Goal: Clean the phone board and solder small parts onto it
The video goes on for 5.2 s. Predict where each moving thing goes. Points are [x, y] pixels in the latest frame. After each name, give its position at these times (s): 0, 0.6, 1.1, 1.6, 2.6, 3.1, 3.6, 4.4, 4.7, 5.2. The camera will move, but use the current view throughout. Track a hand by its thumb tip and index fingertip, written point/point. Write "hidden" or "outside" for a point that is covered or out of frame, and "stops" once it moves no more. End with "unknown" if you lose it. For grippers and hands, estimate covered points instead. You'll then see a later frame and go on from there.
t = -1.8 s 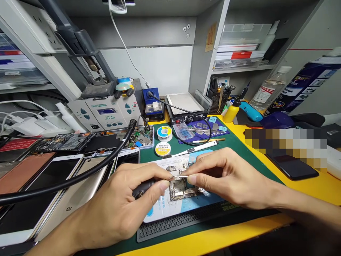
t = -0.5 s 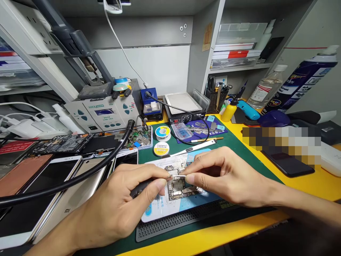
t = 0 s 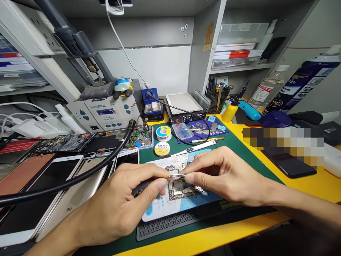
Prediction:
small thin metal bit: [179, 176] [180, 175] [180, 175] [180, 176] [185, 175] [188, 163] [184, 169] [178, 178] stops
right hand: [182, 187]/[175, 186] [181, 191]/[175, 185] [182, 192]/[174, 183] [182, 191]/[177, 185] [186, 171]/[175, 170] [187, 173]/[177, 161] unknown

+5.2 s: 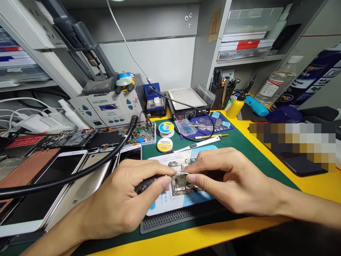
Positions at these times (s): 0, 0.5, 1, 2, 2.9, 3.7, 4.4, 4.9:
left hand: [167, 177]/[179, 177] [165, 177]/[169, 180] [165, 177]/[170, 181] stops
right hand: [188, 177]/[179, 183] [191, 177]/[183, 186] [192, 176]/[187, 185] [193, 176]/[185, 184] [191, 178]/[188, 189] [193, 179]/[188, 190] [191, 177]/[185, 186] [192, 178]/[185, 185]

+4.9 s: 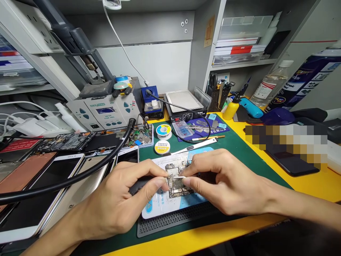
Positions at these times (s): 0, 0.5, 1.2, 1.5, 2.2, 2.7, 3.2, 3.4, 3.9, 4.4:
small thin metal bit: [178, 177] [177, 174] [180, 173] [180, 177] [190, 155] [191, 152] [186, 164] [179, 173] [177, 174] [176, 175]
right hand: [188, 180]/[181, 188] [185, 180]/[182, 190] [188, 178]/[183, 186] [189, 181]/[183, 187] [193, 160]/[186, 167] [195, 160]/[189, 164] [188, 169]/[187, 174] [188, 175]/[180, 182] [189, 177]/[178, 178] [192, 175]/[178, 177]

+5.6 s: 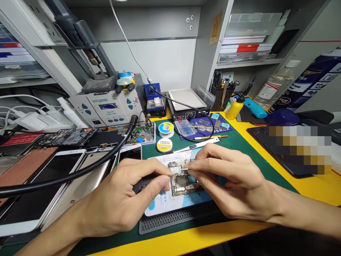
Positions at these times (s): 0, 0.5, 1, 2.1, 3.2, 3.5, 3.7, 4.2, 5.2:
right hand: [198, 174]/[186, 176] [197, 175]/[184, 178] [197, 175]/[184, 179] [195, 171]/[184, 175] [195, 172]/[184, 177] [194, 173]/[184, 177] [195, 172]/[184, 176] [191, 173]/[183, 179] [190, 174]/[185, 182]

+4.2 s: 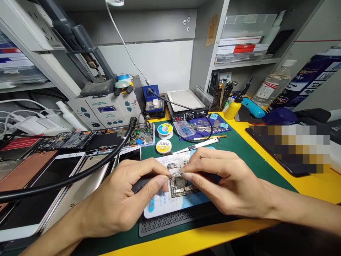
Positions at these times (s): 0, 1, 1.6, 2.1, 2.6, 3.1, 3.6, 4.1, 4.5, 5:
dark rotary grinding pen: [142, 183] [142, 183] [143, 183] [143, 183] [142, 182] [142, 182] [138, 186] [128, 217] [131, 216] [130, 214]
small thin metal bit: [178, 173] [179, 172] [179, 174] [179, 172] [179, 173] [179, 171] [188, 164] [175, 199] [174, 198] [179, 191]
left hand: [163, 177]/[168, 188] [162, 179]/[168, 188] [163, 178]/[169, 188] [162, 177]/[167, 189] [163, 177]/[167, 187] [163, 176]/[167, 187] [157, 179]/[168, 180] [152, 205]/[165, 204] [154, 202]/[168, 207] [152, 203]/[165, 208]
right hand: [189, 175]/[181, 181] [188, 176]/[184, 183] [190, 176]/[183, 182] [190, 175]/[183, 178] [190, 177]/[183, 179] [190, 175]/[184, 180] [197, 167]/[189, 172] [199, 200]/[185, 206] [198, 197]/[184, 204] [198, 193]/[188, 204]

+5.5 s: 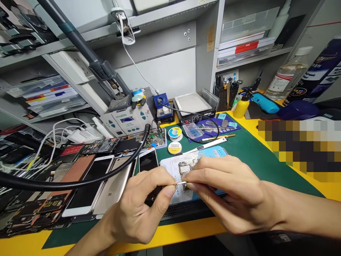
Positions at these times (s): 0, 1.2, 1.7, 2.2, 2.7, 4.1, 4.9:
dark rotary grinding pen: [153, 196] [156, 194] [156, 194] [155, 194] [156, 195] [137, 208] [120, 197]
small thin metal bit: [182, 183] [187, 178] [184, 182] [184, 182] [184, 183] [191, 186] [197, 148]
left hand: [168, 189]/[177, 193] [170, 186]/[178, 192] [169, 185]/[178, 191] [169, 187]/[178, 193] [169, 188]/[177, 195] [148, 206]/[162, 200] [172, 174]/[179, 167]
right hand: [197, 184]/[186, 189] [200, 181]/[189, 182] [199, 181]/[188, 183] [199, 184]/[188, 185] [200, 184]/[189, 187] [206, 187]/[193, 193] [195, 150]/[197, 157]

